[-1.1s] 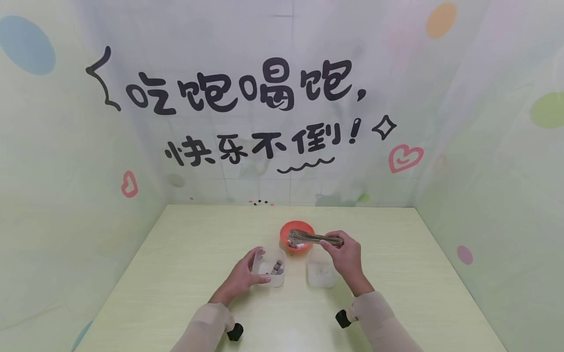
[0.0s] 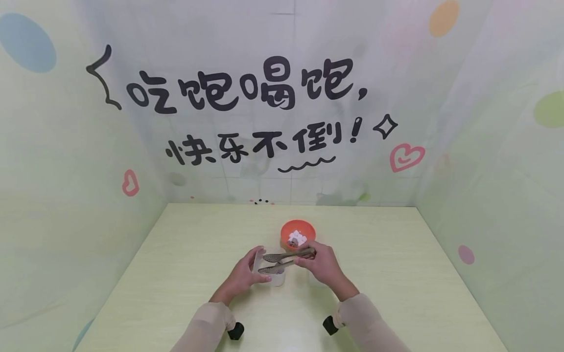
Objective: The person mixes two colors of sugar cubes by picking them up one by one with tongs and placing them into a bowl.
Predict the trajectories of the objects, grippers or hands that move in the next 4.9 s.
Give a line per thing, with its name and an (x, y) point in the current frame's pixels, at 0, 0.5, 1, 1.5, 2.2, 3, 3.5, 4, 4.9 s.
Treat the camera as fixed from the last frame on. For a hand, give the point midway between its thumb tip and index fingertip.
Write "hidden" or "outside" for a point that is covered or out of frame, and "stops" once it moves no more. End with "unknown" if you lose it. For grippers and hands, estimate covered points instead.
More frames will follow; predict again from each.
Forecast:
metal tongs: (288, 259) (285, 260) (282, 264) (283, 261) (289, 254) (303, 240) (308, 234) (309, 235) (292, 254)
brown sugar cube: hidden hidden (263, 269) (262, 265) (263, 254) (278, 234) (284, 228) (291, 241) (291, 241)
right hand: (288, 256) (281, 262) (278, 264) (281, 261) (289, 254) (303, 240) (309, 236) (309, 236) (290, 251)

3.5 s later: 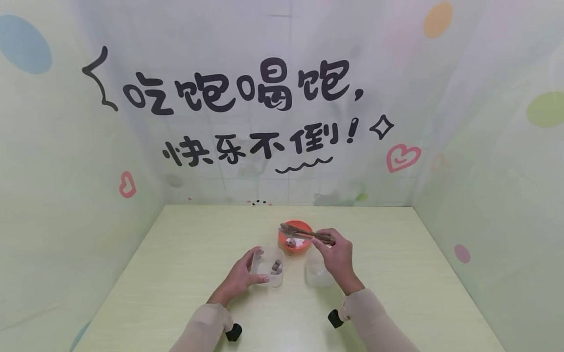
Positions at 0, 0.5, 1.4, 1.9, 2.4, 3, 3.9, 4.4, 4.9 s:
metal tongs: (306, 235) (306, 235) (289, 254) (286, 257) (284, 260) (291, 254) (292, 249) (285, 257) (283, 259)
brown sugar cube: (282, 229) (288, 241) (288, 241) (288, 241) (288, 241) (288, 241) hidden hidden hidden
right hand: (306, 236) (307, 237) (288, 252) (281, 257) (280, 258) (289, 251) (291, 247) (283, 253) (280, 257)

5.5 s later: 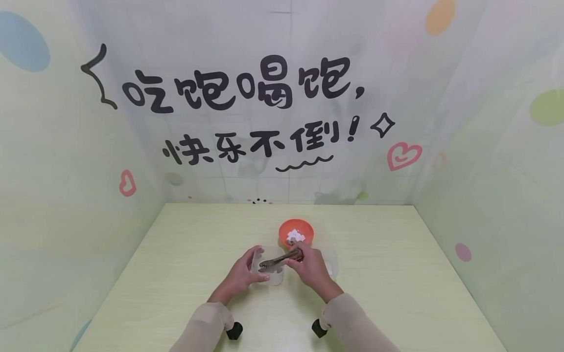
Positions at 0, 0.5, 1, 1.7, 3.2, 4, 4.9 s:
metal tongs: (281, 259) (287, 254) (294, 248) (305, 234) (306, 235) (292, 250) (286, 256)
brown sugar cube: (264, 265) (264, 258) (270, 249) (281, 230) (290, 236) stops
right hand: (279, 257) (287, 251) (295, 246) (308, 234) (310, 236) (294, 246) (283, 252)

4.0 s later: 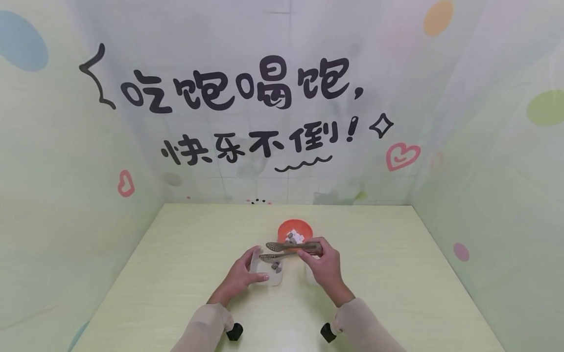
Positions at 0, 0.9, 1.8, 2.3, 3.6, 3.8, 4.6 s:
metal tongs: (292, 250) (285, 257) (282, 256) (283, 256) (292, 244) (294, 242) (306, 235)
brown sugar cube: (273, 266) (273, 266) (273, 266) (270, 263) (269, 247) (271, 244) (282, 234)
right hand: (293, 247) (282, 253) (276, 254) (279, 253) (293, 243) (295, 240) (307, 234)

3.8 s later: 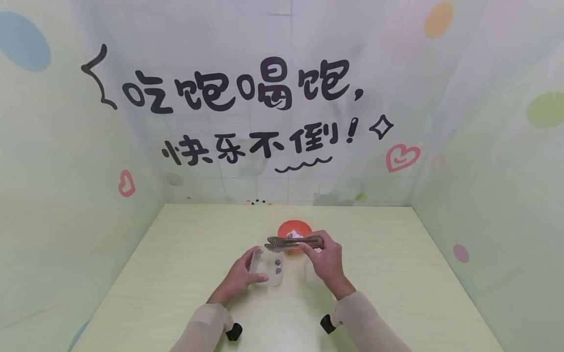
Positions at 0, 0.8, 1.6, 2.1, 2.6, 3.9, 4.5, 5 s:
metal tongs: (294, 242) (306, 236) (313, 234) (308, 235) (295, 243) (285, 253) (281, 256) (282, 256)
brown sugar cube: (271, 244) (282, 235) (292, 234) hidden hidden hidden hidden hidden
right hand: (295, 240) (307, 235) (314, 234) (309, 235) (297, 241) (283, 246) (276, 250) (275, 249)

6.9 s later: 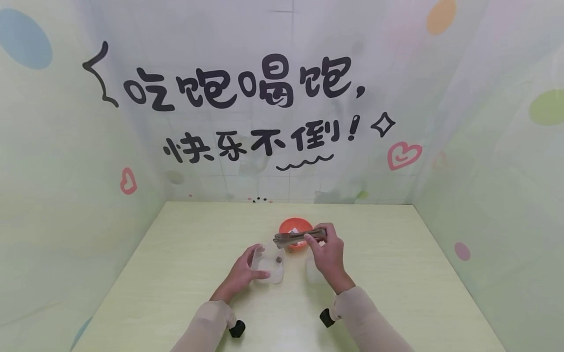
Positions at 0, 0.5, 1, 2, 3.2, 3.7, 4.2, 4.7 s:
metal tongs: (300, 237) (307, 233) (312, 234) (295, 245) (280, 259) (280, 258) (285, 253) (291, 246)
brown sugar cube: (278, 241) (285, 235) (291, 233) stops
brown sugar cube: hidden hidden hidden hidden (261, 267) (260, 266) (263, 260) (267, 251)
right hand: (302, 231) (310, 230) (314, 230) (297, 240) (277, 257) (279, 255) (284, 250) (292, 243)

